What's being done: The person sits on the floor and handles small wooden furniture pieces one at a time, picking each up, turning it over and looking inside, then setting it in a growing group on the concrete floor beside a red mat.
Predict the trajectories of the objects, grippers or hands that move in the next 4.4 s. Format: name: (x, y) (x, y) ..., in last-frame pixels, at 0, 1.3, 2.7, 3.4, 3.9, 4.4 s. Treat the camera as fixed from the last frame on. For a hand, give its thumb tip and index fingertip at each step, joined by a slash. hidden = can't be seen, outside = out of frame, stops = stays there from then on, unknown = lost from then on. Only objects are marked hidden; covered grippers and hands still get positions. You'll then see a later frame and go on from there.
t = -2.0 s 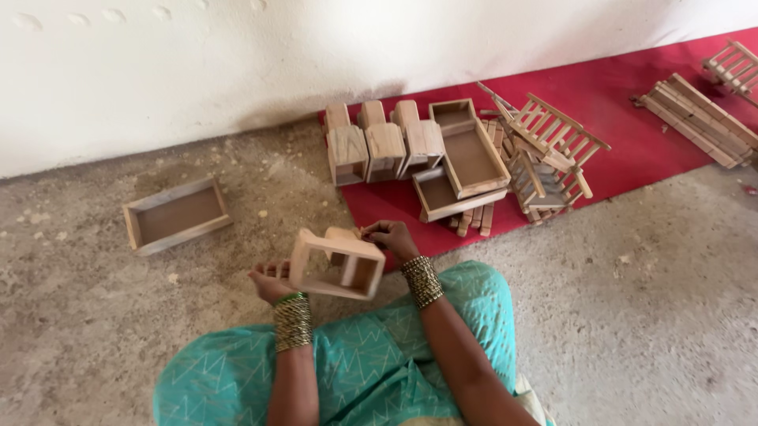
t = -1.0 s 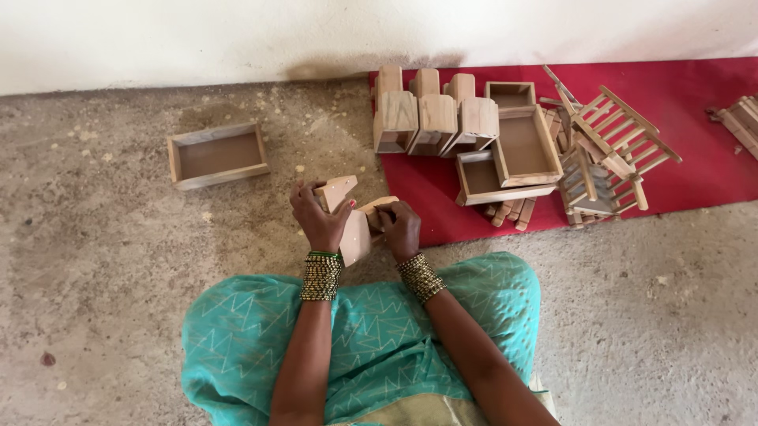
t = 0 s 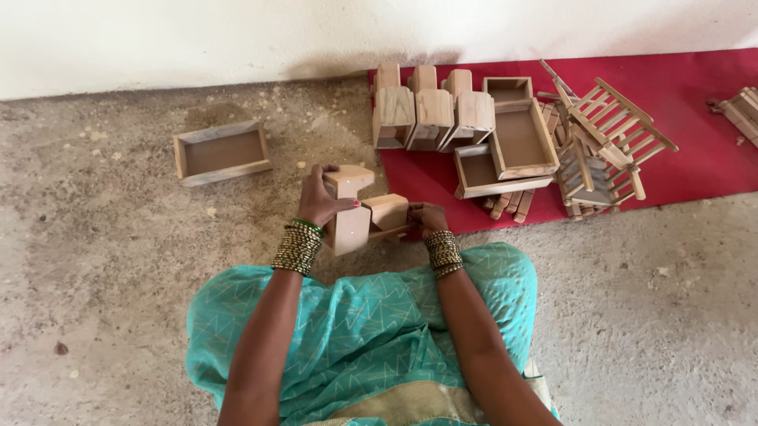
wooden toy truck cab: (362, 211) (383, 203) (374, 189) (188, 213) (179, 185) (176, 208)
left hand: (361, 204)/(332, 165) (365, 221)/(393, 210) (379, 208)/(340, 169) (206, 203)/(133, 220) (208, 190)/(137, 180) (196, 231)/(113, 207)
right hand: (403, 201)/(398, 196) (403, 193)/(405, 185) (413, 194)/(409, 188) stops

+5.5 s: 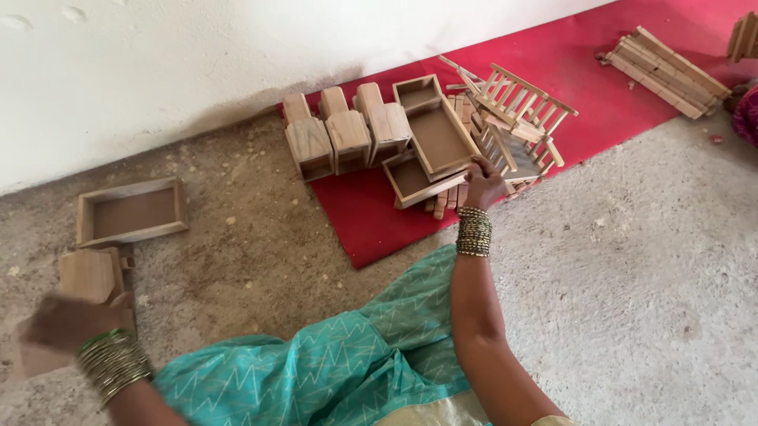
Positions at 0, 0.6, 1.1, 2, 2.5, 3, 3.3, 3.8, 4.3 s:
wooden toy truck cab: (307, 140) (307, 140) (305, 132) (298, 218) (313, 217) stops
left hand: (134, 285)/(24, 289) (305, 269)/(291, 235) (325, 170)/(303, 110) (317, 253)/(269, 228) (322, 265)/(286, 227) (324, 268)/(284, 232) (323, 267)/(286, 227) (328, 268)/(287, 226) (338, 262)/(294, 218)
right hand: (472, 158)/(473, 149) (459, 161)/(469, 151) (441, 164)/(449, 152) (341, 217)/(341, 209) (323, 243)/(322, 238) (317, 256)/(316, 252) (342, 232)/(343, 230) (334, 235)/(336, 231) (331, 241)/(332, 237)

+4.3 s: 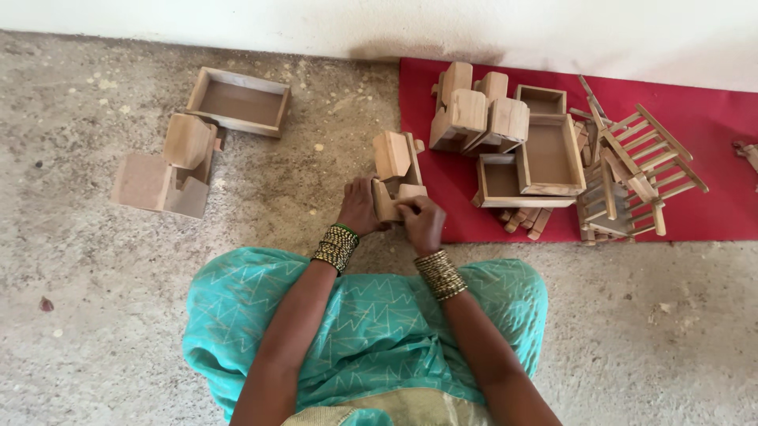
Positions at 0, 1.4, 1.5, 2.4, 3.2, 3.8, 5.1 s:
wooden toy truck cab: (398, 178) (398, 177) (398, 177) (396, 178) (388, 191) (390, 192) (404, 180)
left hand: (397, 229)/(377, 170) (390, 229)/(378, 166) (390, 230)/(378, 168) (400, 229)/(381, 175) (400, 184)/(411, 175) (391, 178)/(409, 180) (348, 155)/(372, 162)
right hand: (400, 206)/(403, 203) (411, 197)/(411, 192) (420, 193)/(419, 189) (419, 204)/(420, 200) (420, 193)/(421, 192) (426, 203)/(427, 204) (456, 186)/(459, 180)

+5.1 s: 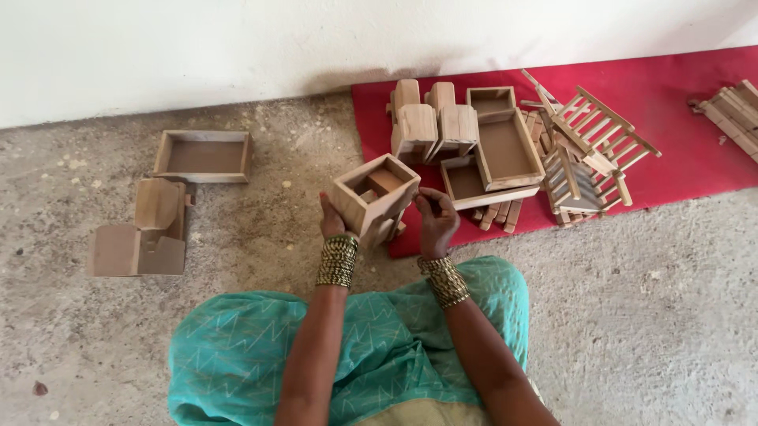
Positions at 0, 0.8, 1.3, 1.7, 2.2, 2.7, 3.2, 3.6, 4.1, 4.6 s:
wooden toy truck cab: (375, 199) (362, 198) (360, 197) (358, 197) (362, 198) (335, 227) (329, 219) (312, 198) (309, 205) (311, 206)
left hand: (314, 186)/(341, 188) (303, 202)/(328, 202) (304, 199)/(329, 199) (302, 201)/(326, 198) (293, 195)/(327, 198) (260, 189)/(288, 194) (253, 175)/(285, 179) (291, 190)/(280, 169) (280, 205)/(273, 180) (279, 211)/(273, 180)
right hand: (421, 197)/(423, 190) (369, 223)/(370, 220) (363, 224)/(365, 224) (370, 219)/(373, 219) (407, 201)/(408, 196) (380, 215)/(373, 209) (368, 197)/(366, 184) (368, 174)/(366, 166) (351, 198)/(349, 191) (346, 203)/(345, 181)

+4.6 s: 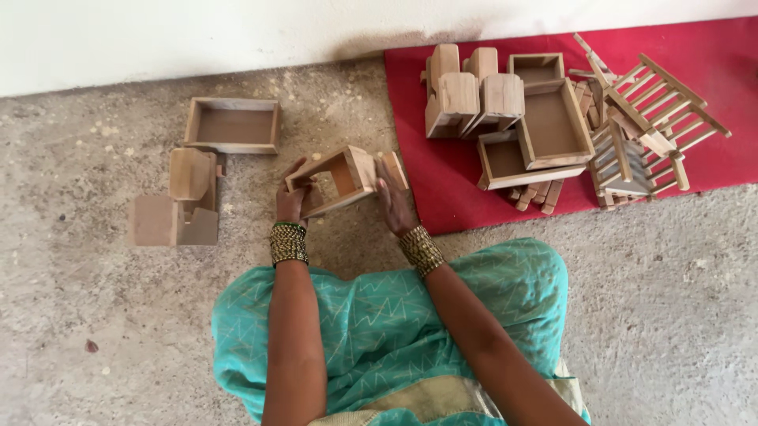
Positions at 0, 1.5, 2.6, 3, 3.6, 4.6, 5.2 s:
wooden toy truck cab: (343, 181) (233, 201) (226, 195) (222, 202) stops
wooden toy truck cab: (450, 93) (450, 93) (450, 93) (450, 93) (448, 86) (375, 159) (387, 170)
left hand: (309, 185)/(304, 152) (256, 213)/(266, 183) (219, 244)/(231, 191) (305, 221)/(292, 193) (464, 119)/(476, 64) (374, 201)/(355, 160) (392, 211)/(368, 167)
right hand: (379, 179)/(378, 155) (403, 200)/(398, 190) (420, 197)/(415, 186) (506, 162)/(491, 160) (516, 149)/(491, 161) (462, 167)/(457, 159) (405, 186)/(407, 172)

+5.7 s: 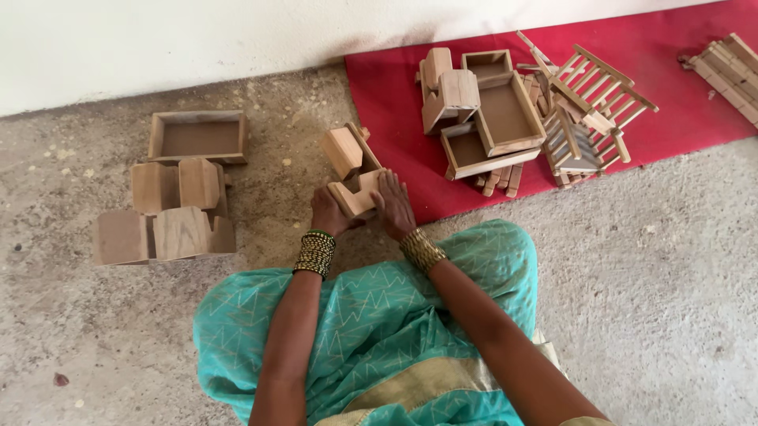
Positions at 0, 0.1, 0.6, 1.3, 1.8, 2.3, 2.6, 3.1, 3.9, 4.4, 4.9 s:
wooden toy truck cab: (355, 172) (354, 172) (359, 175) (353, 171) (352, 171) (359, 172) (361, 172) (354, 175) (354, 175) (351, 180) (340, 195)
left hand: (374, 218)/(329, 166) (371, 219)/(329, 169) (368, 220)/(335, 173) (369, 220)/(337, 176) (368, 219)/(336, 176) (368, 225)/(338, 164) (376, 220)/(350, 165) (364, 181)/(367, 157) (364, 183)/(368, 159) (369, 177)/(359, 155) (354, 196)/(344, 213)
right hand: (367, 184)/(377, 160) (357, 187)/(373, 161) (355, 198)/(366, 165) (363, 187)/(373, 159) (356, 187)/(372, 159) (367, 211)/(366, 180) (371, 203)/(367, 189) (366, 208)/(367, 180) (391, 200)/(379, 176) (377, 216)/(374, 204) (405, 190)/(407, 186)

